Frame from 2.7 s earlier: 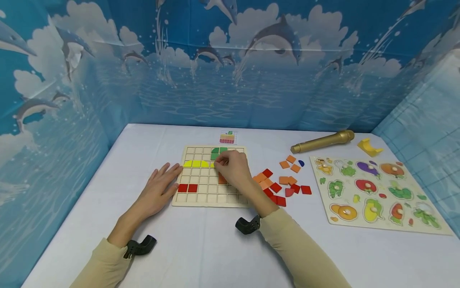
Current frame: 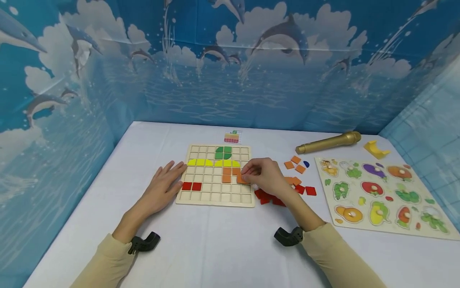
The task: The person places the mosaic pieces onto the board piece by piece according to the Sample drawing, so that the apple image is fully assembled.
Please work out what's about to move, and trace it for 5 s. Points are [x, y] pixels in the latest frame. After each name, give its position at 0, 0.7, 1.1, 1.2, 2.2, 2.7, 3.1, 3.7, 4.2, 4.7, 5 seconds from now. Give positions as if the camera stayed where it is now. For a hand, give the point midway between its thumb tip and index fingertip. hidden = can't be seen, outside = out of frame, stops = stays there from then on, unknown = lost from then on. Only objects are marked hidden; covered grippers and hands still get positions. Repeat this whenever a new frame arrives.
orange square tile: [259, 181] [259, 181] [259, 181] [259, 181] [259, 178] [234, 171] [221, 170] [217, 171] stops
right hand: [250, 176] [244, 177] [262, 172] [264, 174] [262, 180] [239, 172] [225, 171] [228, 172] [261, 174] [271, 180] [270, 180]

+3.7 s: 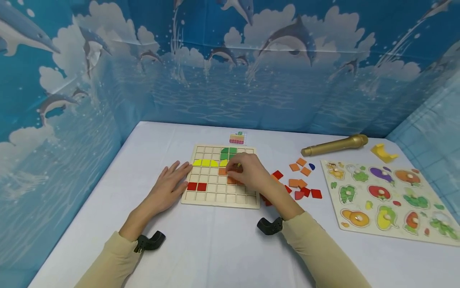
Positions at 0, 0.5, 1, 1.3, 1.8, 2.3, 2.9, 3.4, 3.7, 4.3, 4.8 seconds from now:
orange square tile: hidden hidden [273, 179] [273, 179] [261, 174] [228, 169] [216, 169] stops
right hand: [234, 173] [267, 175] [276, 182] [276, 182] [262, 176] [230, 170] [217, 170] [228, 163] [230, 166] [228, 166] [251, 169]

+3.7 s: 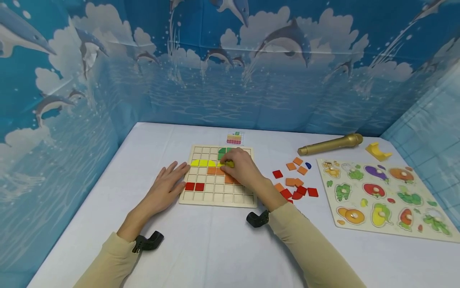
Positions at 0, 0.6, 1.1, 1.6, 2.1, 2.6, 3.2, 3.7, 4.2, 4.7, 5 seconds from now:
orange square tile: [279, 187] [279, 187] [279, 187] [279, 187] [279, 187] [277, 185] [245, 173] [212, 168] [202, 170] stops
right hand: [227, 166] [226, 166] [248, 169] [278, 179] [284, 187] [284, 185] [251, 174] [218, 168] [208, 170] [213, 172] [230, 168]

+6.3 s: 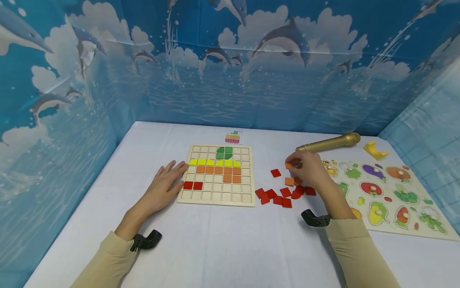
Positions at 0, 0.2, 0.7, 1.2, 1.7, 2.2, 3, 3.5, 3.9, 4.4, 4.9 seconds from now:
orange square tile: [289, 166] [289, 166] [280, 163] [245, 165] [208, 168] [193, 169] stops
right hand: [294, 165] [295, 166] [285, 164] [251, 166] [214, 169] [199, 169] [214, 169] [251, 162] [280, 155] [304, 156] [303, 160]

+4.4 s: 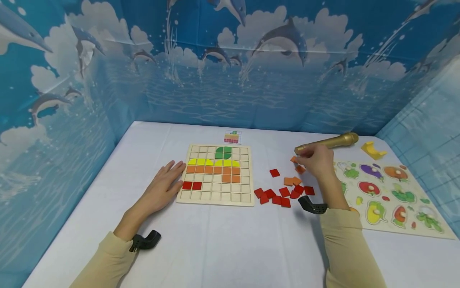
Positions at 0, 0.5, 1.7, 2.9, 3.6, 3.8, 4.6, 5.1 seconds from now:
orange square tile: [294, 159] [293, 160] [252, 162] [218, 178] stops
right hand: [303, 155] [301, 160] [260, 164] [225, 180] [224, 180] [225, 180] [274, 174] [293, 181]

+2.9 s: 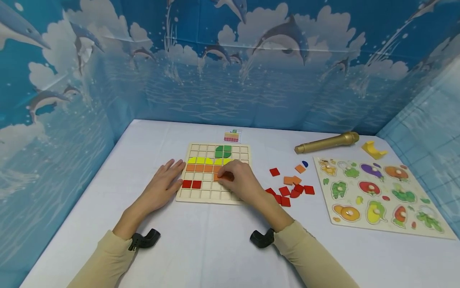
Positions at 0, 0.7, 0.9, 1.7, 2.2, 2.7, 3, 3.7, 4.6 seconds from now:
orange square tile: [288, 181] [288, 181] [288, 181] [288, 180] [288, 180] [287, 177] [273, 171] [220, 169] [207, 177]
right hand: [225, 179] [224, 179] [225, 179] [274, 173] [293, 181] [293, 177] [279, 172] [225, 171] [214, 178]

